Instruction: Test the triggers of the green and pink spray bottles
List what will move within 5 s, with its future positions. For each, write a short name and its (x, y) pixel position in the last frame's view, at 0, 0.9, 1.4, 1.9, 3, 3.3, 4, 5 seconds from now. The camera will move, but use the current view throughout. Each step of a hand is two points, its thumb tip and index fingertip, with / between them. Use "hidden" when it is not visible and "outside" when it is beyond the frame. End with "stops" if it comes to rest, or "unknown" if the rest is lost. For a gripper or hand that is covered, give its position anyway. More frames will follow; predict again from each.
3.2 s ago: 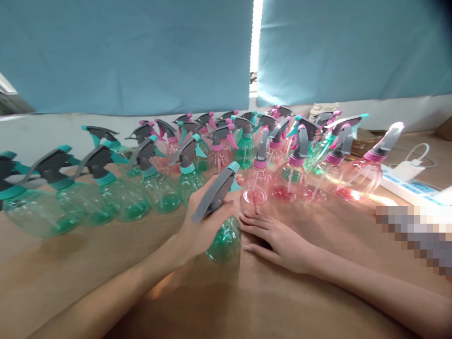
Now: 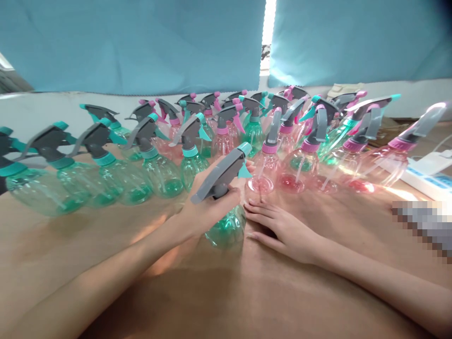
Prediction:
green spray bottle: (225, 205) (224, 206) (224, 207) (224, 207) (225, 206) (225, 207) (225, 209) (233, 215)
right hand: (251, 238)/(240, 215) (251, 239)/(240, 214) (250, 238)/(240, 214) (249, 238)/(240, 214) (250, 238)/(239, 214) (250, 239)/(240, 215) (250, 238)/(239, 214) (229, 248)/(238, 199)

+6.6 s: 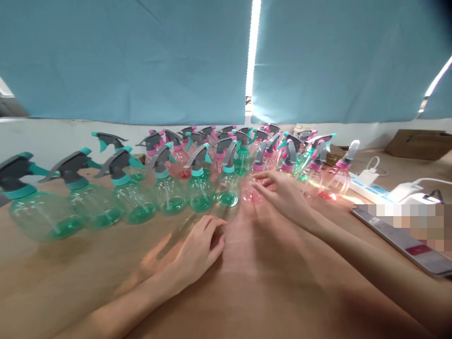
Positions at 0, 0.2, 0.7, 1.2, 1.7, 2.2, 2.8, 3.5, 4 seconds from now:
pink spray bottle: (254, 176) (254, 176) (256, 181) (290, 212) (293, 211) (291, 208) (288, 207) (248, 214) (240, 217)
pink spray bottle: (268, 159) (268, 159) (268, 159) (268, 159) (264, 161) (251, 163) (254, 161) stops
right hand: (253, 184)/(251, 179) (263, 181)/(266, 172) (249, 177)/(258, 176) (283, 214)/(290, 204) (284, 214)/(288, 199) (283, 212)/(289, 201) (281, 213)/(286, 198) (235, 250)/(246, 200) (265, 233)/(255, 227)

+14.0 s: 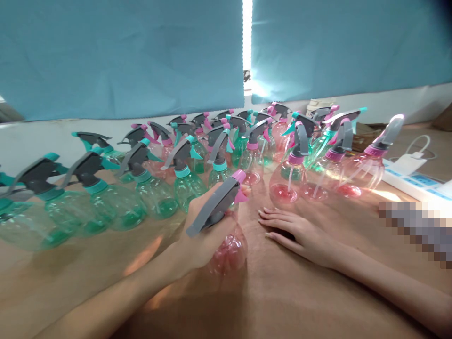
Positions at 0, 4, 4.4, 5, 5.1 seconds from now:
pink spray bottle: (226, 234) hidden hidden (239, 227) (246, 223)
right hand: (270, 237)/(257, 226) (270, 236)/(256, 225) (264, 245)/(253, 227) (237, 272)/(243, 214) (234, 263)/(241, 217)

